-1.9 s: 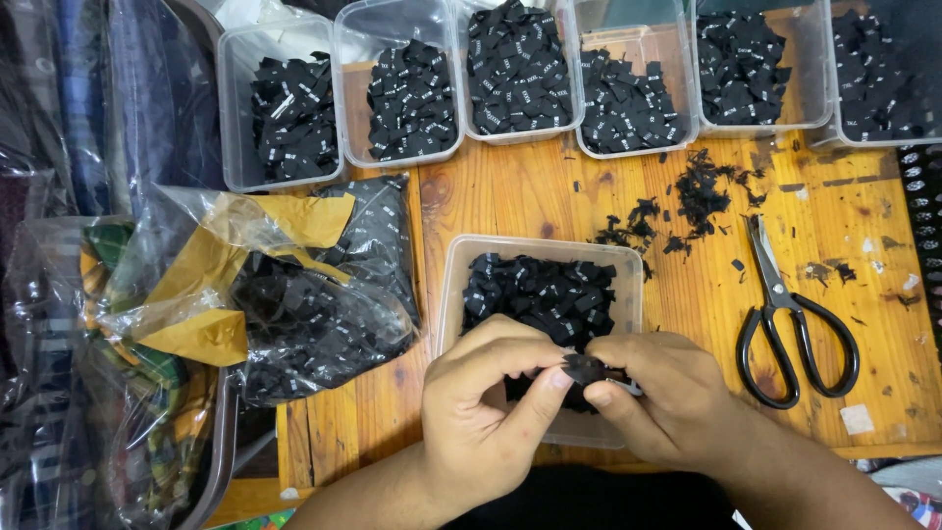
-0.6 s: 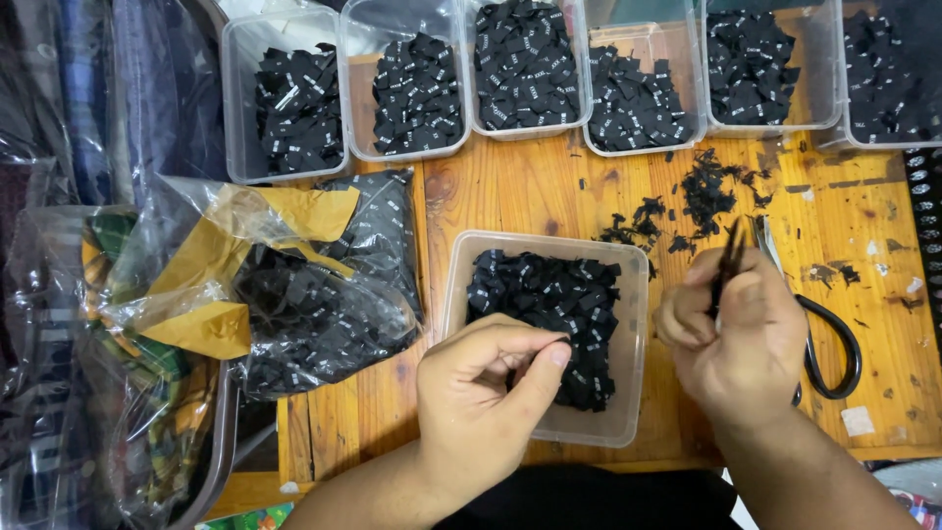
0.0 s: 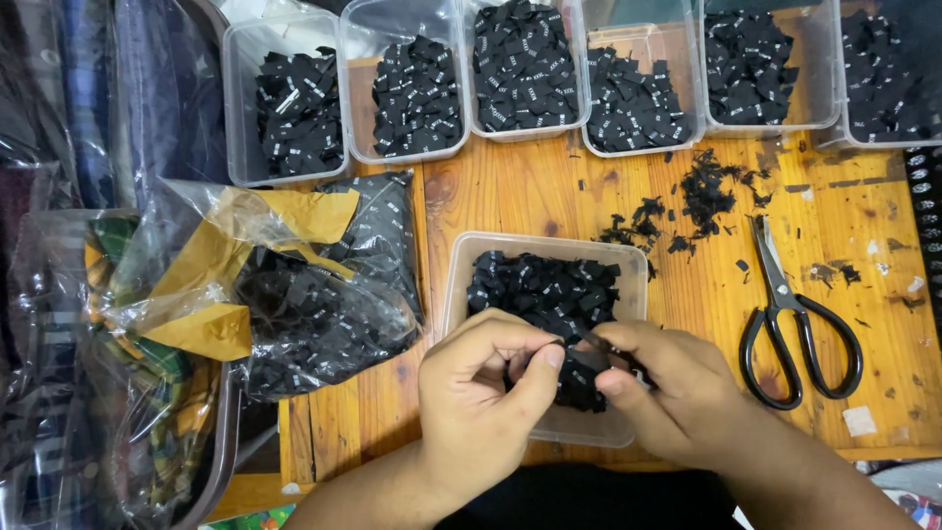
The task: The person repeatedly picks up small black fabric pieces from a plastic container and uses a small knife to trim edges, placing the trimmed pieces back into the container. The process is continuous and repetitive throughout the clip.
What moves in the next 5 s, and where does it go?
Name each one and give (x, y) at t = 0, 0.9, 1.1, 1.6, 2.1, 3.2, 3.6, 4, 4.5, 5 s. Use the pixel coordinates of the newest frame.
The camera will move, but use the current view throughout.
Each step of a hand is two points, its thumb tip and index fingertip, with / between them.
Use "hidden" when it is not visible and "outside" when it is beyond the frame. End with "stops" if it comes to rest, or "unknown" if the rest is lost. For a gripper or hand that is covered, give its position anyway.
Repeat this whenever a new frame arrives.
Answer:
small black thread snips: (611, 355) (600, 366) (602, 365) (678, 288) (660, 339) (592, 93) (663, 224) (676, 309) (663, 321) (672, 321)
square clear plastic container of black labels: (543, 336) (543, 336) (543, 336) (543, 336) (543, 336) (522, 347) (541, 318) stops
small black fabric label: (559, 344) (564, 353) (567, 352) (407, 236) hidden hidden hidden hidden hidden hidden
left hand: (557, 347)/(558, 348) (557, 356)/(560, 353) (558, 356)/(561, 352) (391, 247)/(389, 239) (512, 328)/(522, 293) (439, 282)/(463, 257) (448, 269)/(446, 237) (480, 334)/(493, 345) (521, 308)/(528, 327) (553, 318)/(562, 314)
right hand: (606, 380)/(586, 347) (592, 386)/(580, 357) (599, 382)/(581, 359) (681, 314)/(667, 287) (605, 350)/(624, 301) (568, 97)/(573, 78) (632, 228)/(610, 224) (626, 281)/(617, 269) (607, 294)/(602, 287) (608, 310)/(603, 278)

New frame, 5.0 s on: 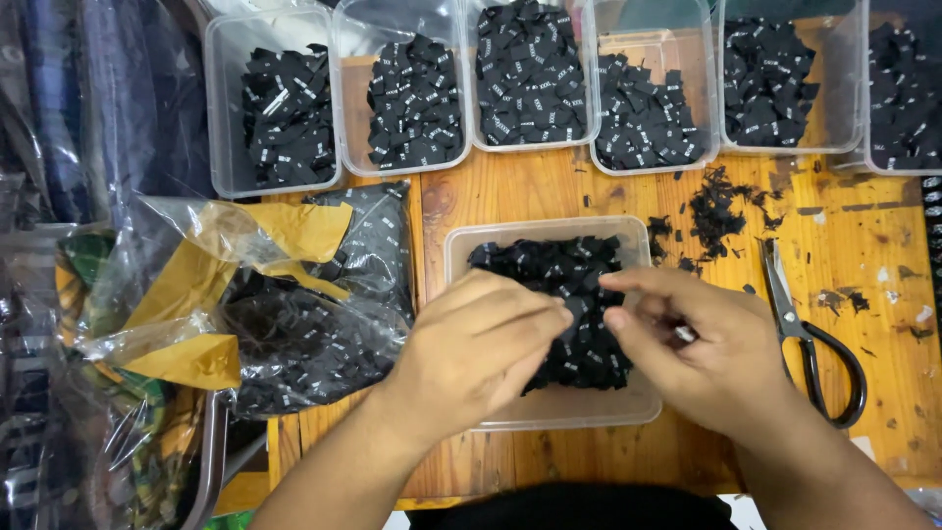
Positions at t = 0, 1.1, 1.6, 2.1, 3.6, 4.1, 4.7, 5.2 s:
small black thread snips: (679, 328) (695, 297) (632, 264) (606, 337) (596, 350) (594, 349) (594, 350) (627, 376)
square clear plastic container of black labels: (552, 321) (552, 321) (527, 294) (514, 286) stops
small black fabric label: hidden (561, 316) (555, 311) (557, 317) (567, 337) (566, 336) (569, 338) (615, 358)
left hand: (558, 326)/(568, 322) (556, 333)/(558, 322) (551, 327)/(547, 321) (548, 329)/(553, 312) (561, 347)/(568, 336) (563, 350)/(566, 336) (561, 354)/(568, 339) (606, 365)/(613, 354)
right hand: (613, 315)/(609, 283) (646, 286)/(654, 248) (615, 277)/(634, 250) (610, 364)/(586, 354) (597, 373)/(584, 371) (593, 372)/(577, 370) (589, 374)/(576, 370) (620, 388)/(605, 390)

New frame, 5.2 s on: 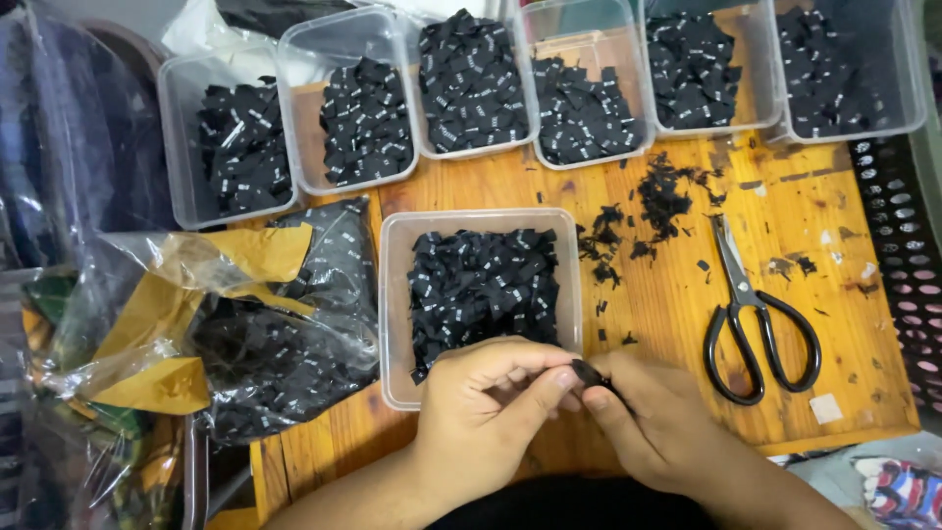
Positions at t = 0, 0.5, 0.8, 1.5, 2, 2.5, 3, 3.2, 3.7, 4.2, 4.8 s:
small black thread snips: (599, 381) (628, 358) (613, 361) (616, 368) (617, 368) (619, 367) (617, 367) (626, 362) (686, 344) (692, 366) (657, 367)
small black fabric label: (578, 367) (623, 355) (611, 349) (613, 356) (616, 357) (618, 357) (620, 359) (616, 353) (633, 349) (651, 348) (610, 361)
left hand: (571, 375)/(577, 363) (618, 364)/(623, 358) (607, 359)/(614, 352) (606, 361)/(612, 355) (609, 363)/(616, 358) (607, 364)/(616, 362) (612, 366)/(616, 364) (613, 365)/(619, 353) (597, 364)/(655, 331) (610, 393)/(679, 332) (618, 366)/(628, 350)
right hand: (592, 395)/(581, 397) (634, 375)/(609, 388) (621, 380)/(597, 387) (618, 387)/(592, 384) (618, 387)/(590, 385) (620, 386)/(592, 384) (617, 384)/(594, 388) (630, 376)/(612, 393) (659, 364)/(641, 351) (648, 375)/(632, 365) (625, 379)/(612, 360)

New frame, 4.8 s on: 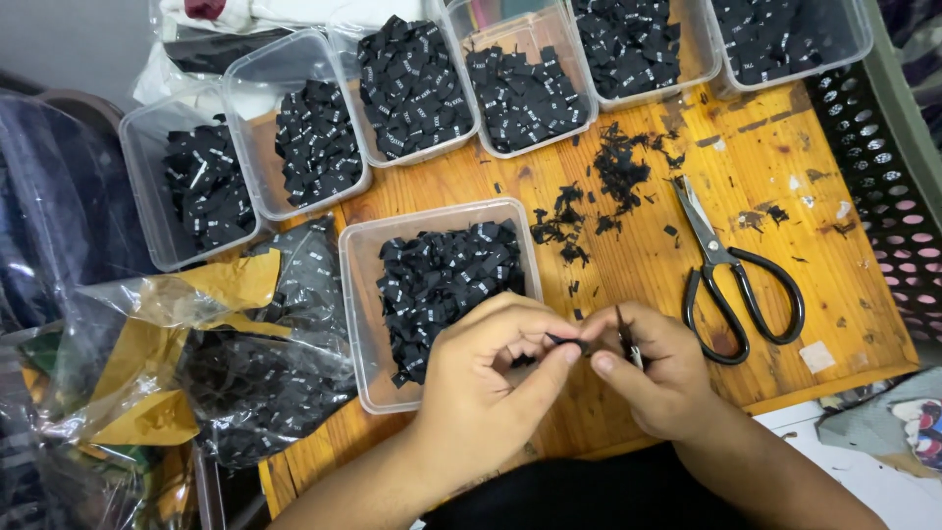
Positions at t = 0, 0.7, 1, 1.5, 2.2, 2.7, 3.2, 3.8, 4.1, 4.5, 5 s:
small black thread snips: (629, 342) (593, 349) (590, 348) (594, 350) (595, 353) stops
small black fabric label: (574, 343) (559, 324) (567, 329) (569, 338) (573, 344) (578, 349) stops
left hand: (573, 348)/(579, 331) (558, 333)/(545, 324) (560, 339)/(562, 315) (560, 343)/(570, 333) (565, 348)/(570, 343) (572, 353)/(576, 347) (576, 354)/(578, 352) stops
right hand: (597, 357)/(585, 340) (603, 368)/(572, 358) (599, 368)/(570, 362) (602, 374)/(574, 358) (601, 375)/(577, 361) (601, 376)/(579, 367) (602, 375)/(587, 378) stops

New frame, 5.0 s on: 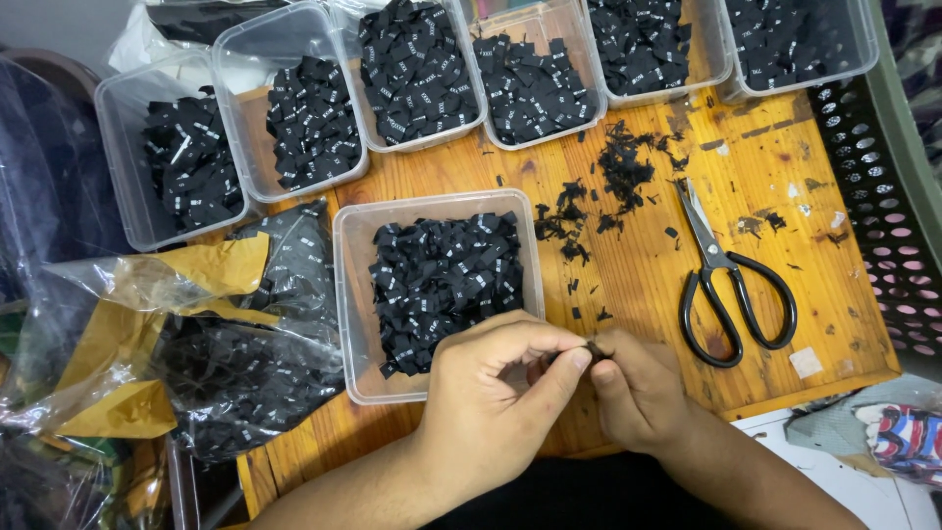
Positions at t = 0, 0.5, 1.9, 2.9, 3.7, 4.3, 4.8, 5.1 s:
small black thread snips: (599, 353) (617, 335) (622, 341) (621, 342) (623, 345) (621, 340) (599, 314) (584, 311)
small black fabric label: hidden hidden hidden hidden hidden hidden (495, 308) (521, 310)
left hand: (585, 350)/(588, 349) (577, 342)/(588, 320) (198, 204)/(161, 173) (446, 334)/(428, 302) (436, 288)/(431, 310) (470, 307)/(475, 312) (502, 317)/(501, 314) (512, 319)/(508, 317)
right hand: (599, 369)/(583, 373) (627, 351)/(596, 363) (630, 352)/(596, 352) (632, 354)/(596, 355) (632, 358)/(596, 357) (612, 363)/(583, 346) (552, 328)/(549, 279) (535, 328)/(529, 301)

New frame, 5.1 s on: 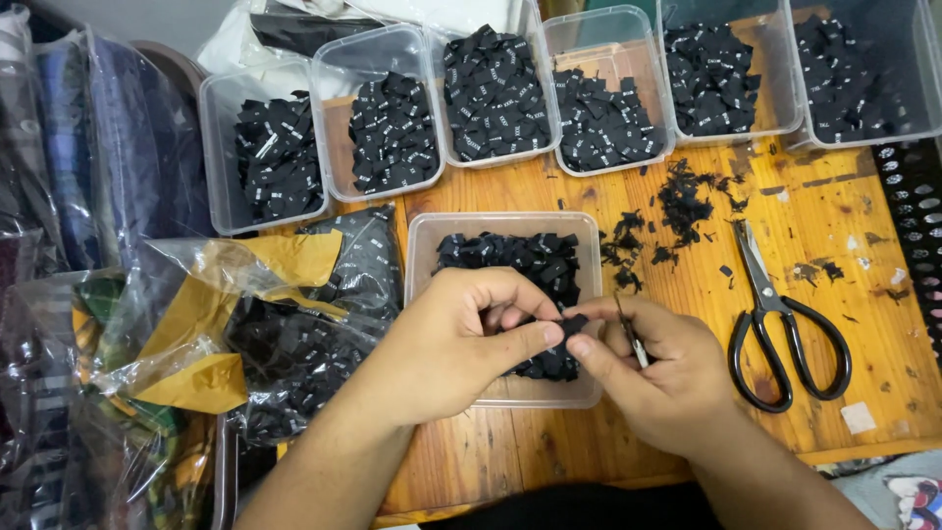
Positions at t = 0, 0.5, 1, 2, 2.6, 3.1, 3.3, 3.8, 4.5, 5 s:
small black thread snips: (631, 333) (650, 319) (667, 297) (705, 310) (693, 298) (715, 288) (703, 293) (710, 293) (687, 304) (705, 302)
small black fabric label: (570, 325) (572, 318) (596, 309) (608, 301) (622, 310) (644, 291) (635, 300) (642, 302) (613, 304) (609, 305)
small black fabric label: hidden hidden (596, 333) (634, 316) (633, 312) (633, 308) (633, 311) (633, 319) (618, 326) (639, 319)
left hand: (562, 332)/(559, 330) (563, 326)/(559, 327) (580, 321)/(580, 321) (596, 313)/(595, 308) (614, 325)/(614, 321) (611, 323)/(608, 275) (623, 320)/(626, 309) (623, 314)/(627, 315) (611, 312)/(613, 309) (607, 310)/(593, 304)
right hand: (581, 345)/(576, 318) (599, 327)/(596, 321) (630, 299)/(622, 295) (649, 327)/(645, 314) (639, 325)/(632, 315) (658, 311)/(657, 293) (647, 314)/(644, 300) (652, 317)/(650, 304) (634, 325)/(636, 313) (648, 322)/(647, 318)

